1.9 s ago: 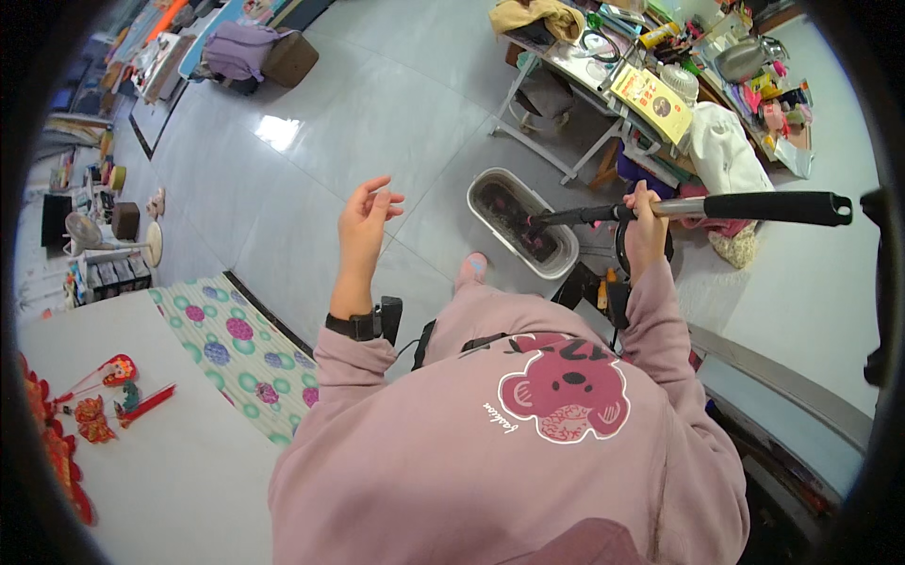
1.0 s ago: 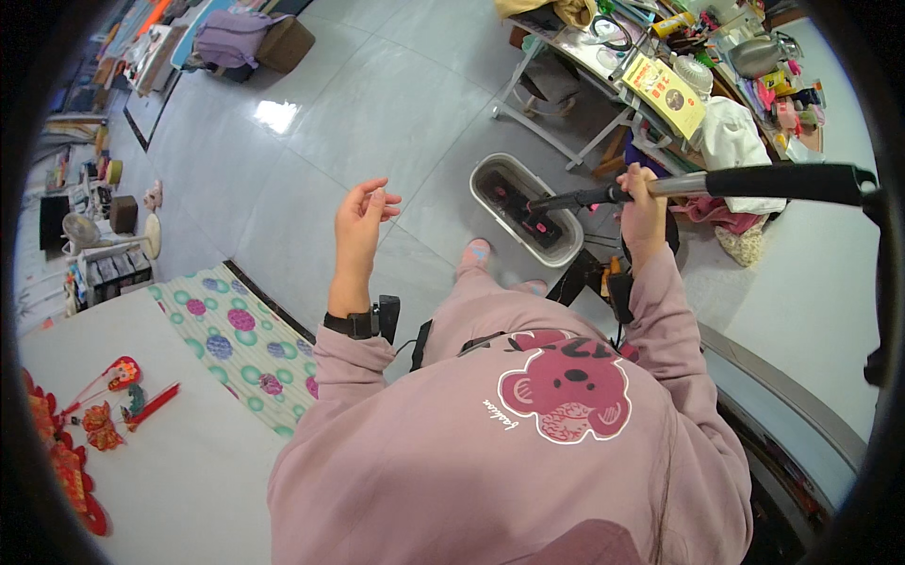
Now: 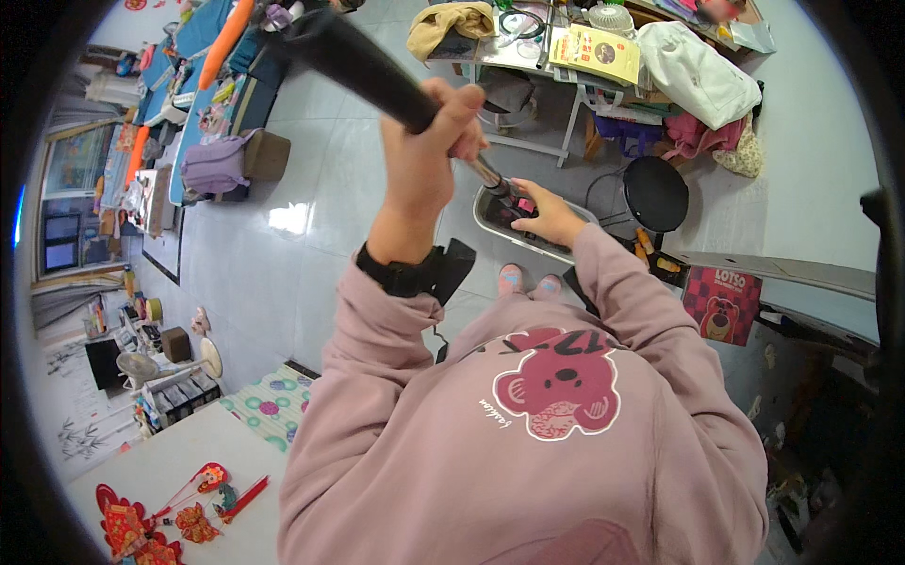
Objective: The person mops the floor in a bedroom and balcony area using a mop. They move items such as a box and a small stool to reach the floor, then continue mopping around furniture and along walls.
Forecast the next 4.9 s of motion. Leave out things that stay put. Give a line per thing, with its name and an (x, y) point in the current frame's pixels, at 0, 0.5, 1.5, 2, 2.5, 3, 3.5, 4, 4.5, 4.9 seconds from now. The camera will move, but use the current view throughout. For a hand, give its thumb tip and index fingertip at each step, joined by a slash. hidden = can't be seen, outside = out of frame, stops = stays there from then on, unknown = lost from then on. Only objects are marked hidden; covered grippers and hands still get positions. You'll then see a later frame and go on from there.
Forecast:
sponge mop with metal handle: (495, 181) (458, 200) (304, 189) (361, 137) (434, 129) (382, 189) (388, 204) (373, 214) (334, 277) (276, 310)
left hand: (464, 90)/(458, 124) (257, 130)/(286, 168) (121, 181)/(146, 189) (191, 38)/(195, 69) outside (266, 123)/(272, 164) (380, 204)/(365, 193) (380, 185)/(370, 207) (197, 299)/(217, 324) (110, 395)/(101, 359)
right hand: (515, 227)/(513, 182) (450, 222)/(459, 203) (350, 202)/(357, 191) (392, 165)/(400, 155) (447, 170)/(451, 167) (428, 210)/(425, 205) (449, 206)/(454, 190) (443, 198)/(444, 202) (457, 203)/(458, 206) (451, 204)/(457, 210)

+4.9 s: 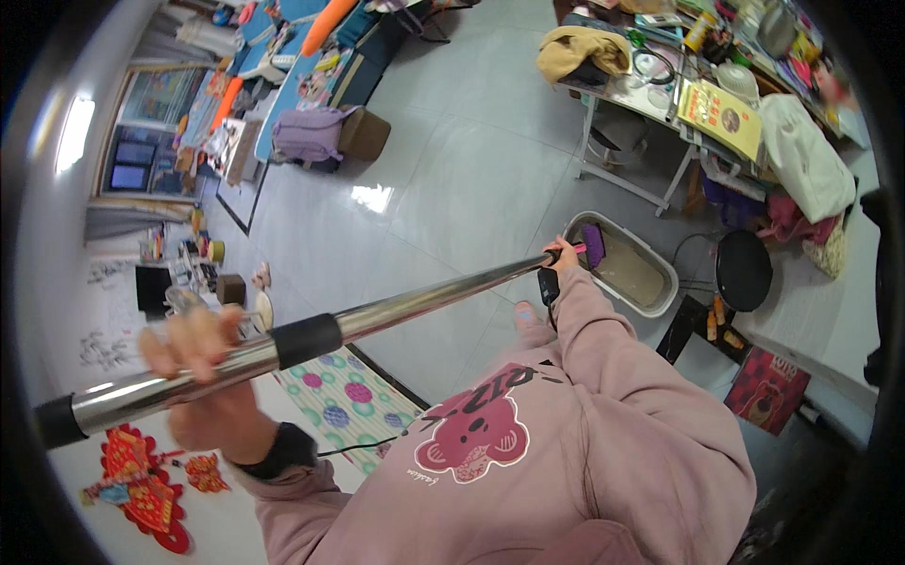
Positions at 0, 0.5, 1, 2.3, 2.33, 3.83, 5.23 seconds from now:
sponge mop with metal handle: (368, 319) (334, 357) (318, 361) (223, 335) (222, 337) (212, 385) (222, 448)
left hand: (182, 423)/(171, 375) (86, 437)/(94, 434) (188, 436)/(198, 440) (221, 314)/(217, 316) (221, 313)/(218, 316) (204, 367)/(204, 373) (211, 445)/(210, 445)
right hand: (554, 237)/(558, 244) (539, 246)/(546, 251) (450, 245)/(455, 248) (239, 331)/(243, 333) (238, 332)/(241, 335) (226, 380)/(223, 384) (236, 444)/(236, 448)

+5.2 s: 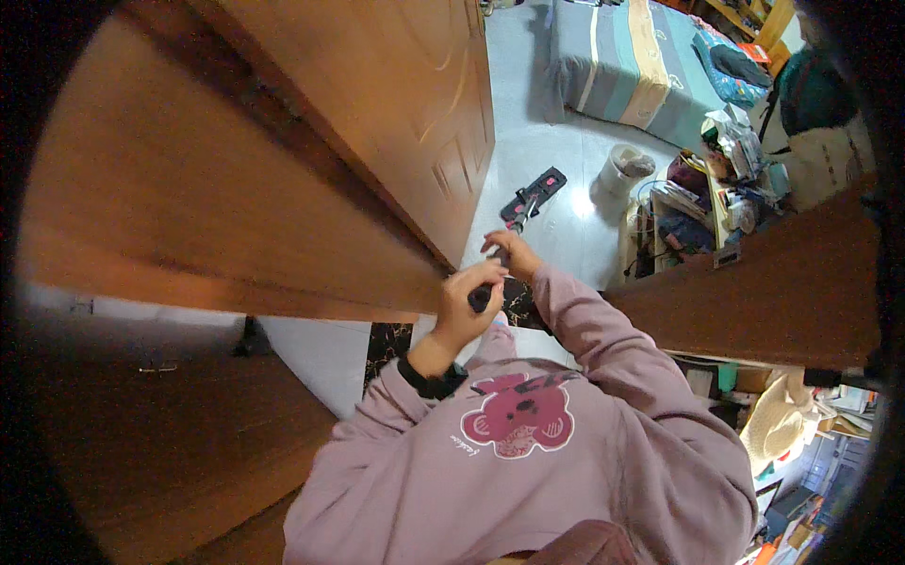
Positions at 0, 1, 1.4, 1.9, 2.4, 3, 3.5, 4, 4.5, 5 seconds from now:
sponge mop with metal handle: (509, 240) (540, 65) (520, 35) (503, 15) (497, 8) outside outside outside outside outside
left hand: (498, 285)/(498, 284) (559, 84)/(560, 78) (538, 38)/(540, 34) (518, 12)/(511, 11) (491, 11)/(483, 12) outside outside outside outside outside
right hand: (493, 265)/(485, 251) (526, 106)/(523, 90) (514, 62)/(509, 62) (499, 47)/(498, 43) (490, 29)/(486, 28) outside outside outside outside outside

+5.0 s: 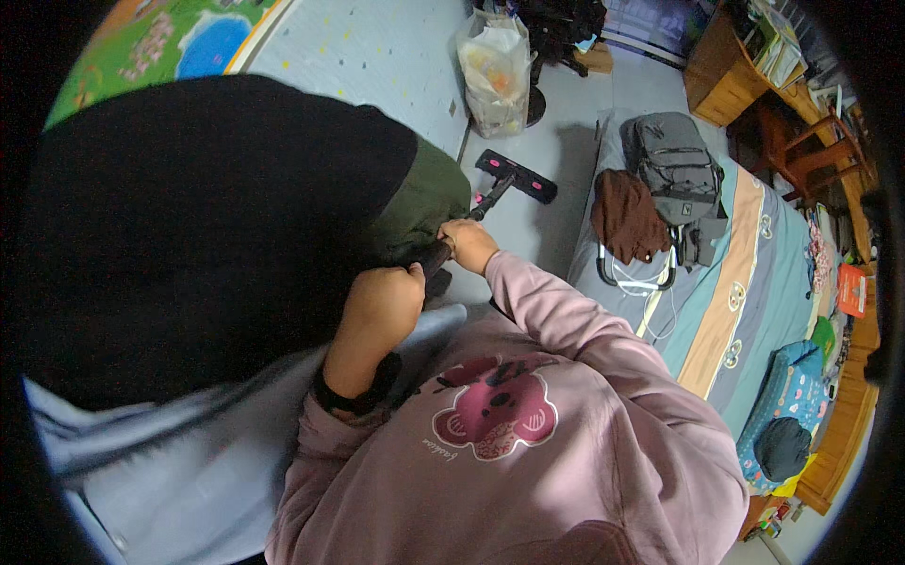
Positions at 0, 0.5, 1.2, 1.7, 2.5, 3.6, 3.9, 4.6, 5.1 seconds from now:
sponge mop with metal handle: (475, 216) (492, 140) (572, 33) (621, 14) (593, 36) outside (699, 16) (727, 34) (735, 52)
left hand: (418, 300)/(412, 271) (404, 173)/(409, 162) (523, 19)/(531, 16) outside (531, 10)/(538, 7) outside outside outside outside/(703, 1)
right hand: (445, 248)/(443, 240) (460, 175)/(461, 172) (540, 60)/(544, 57) (588, 29)/(595, 28) (561, 63)/(561, 60) (632, 5)/(633, 1) (659, 11)/(663, 11) (697, 28)/(700, 34) (707, 42)/(710, 44)

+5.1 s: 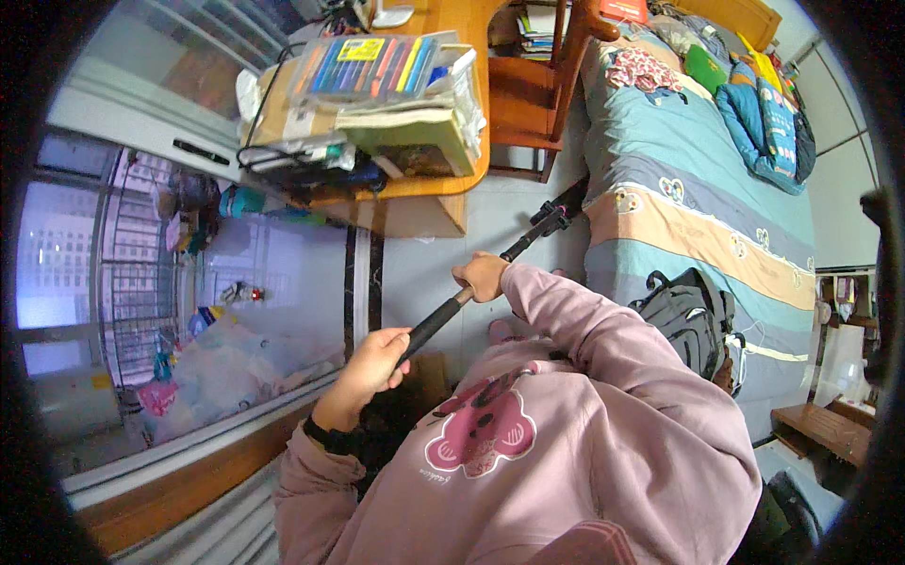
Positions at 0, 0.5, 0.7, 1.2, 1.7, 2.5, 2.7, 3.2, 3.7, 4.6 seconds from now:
sponge mop with metal handle: (506, 257) (551, 183) (571, 171) (579, 157) (601, 111) (582, 125) (574, 148) (509, 279) (461, 299) (461, 312)
left hand: (407, 339)/(415, 335) (460, 253)/(457, 246) (498, 216)/(490, 223) (515, 190)/(515, 209) (604, 147)/(605, 155) (588, 164)/(589, 173) (560, 211)/(561, 219) (425, 411)/(431, 397) (429, 442)/(428, 423) (421, 461)/(412, 434)
right hand: (468, 296)/(465, 285) (490, 237)/(492, 225) (514, 233)/(504, 223) (532, 218)/(521, 212) (584, 140)/(582, 126) (572, 156)/(560, 145) (569, 189)/(553, 174) (484, 325)/(481, 316) (465, 339)/(459, 331) (459, 353)/(450, 344)

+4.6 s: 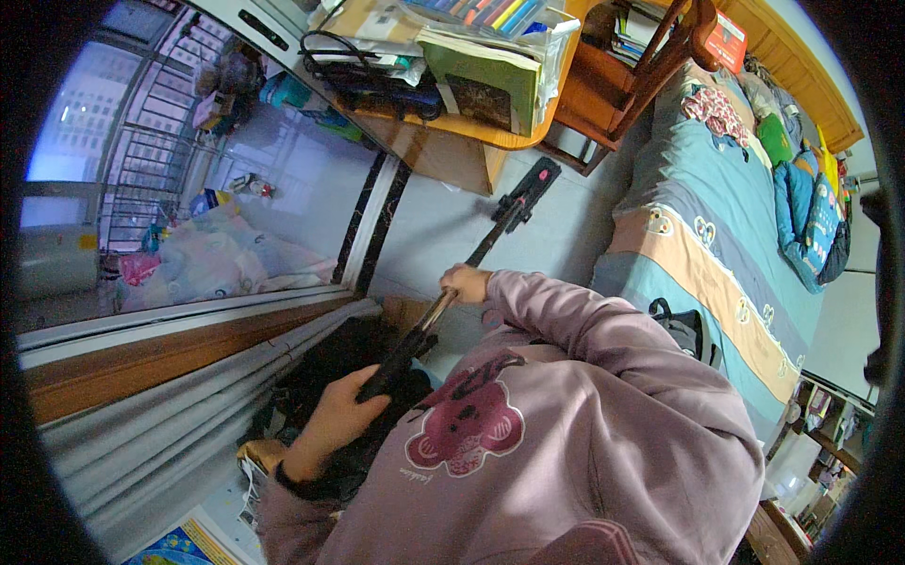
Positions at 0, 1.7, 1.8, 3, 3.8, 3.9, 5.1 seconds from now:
sponge mop with metal handle: (472, 261) (578, 105) (581, 104) (534, 146) (514, 170) (513, 170) (563, 149)
wooden chair: (605, 102) (629, 79) (629, 80) (651, 72) (649, 73) (647, 73) (706, 30)
left hand: (388, 397)/(386, 366) outside/(390, 31) outside/(393, 25) (333, 63)/(326, 93) (307, 124)/(299, 166) (305, 128)/(298, 171) (620, 94)/(600, 113)
right hand: (453, 304)/(448, 291) (675, 53)/(674, 41) (676, 58)/(675, 45) (636, 56)/(647, 57) (657, 36)/(668, 41) (661, 33)/(671, 40) (517, 169)/(516, 172)

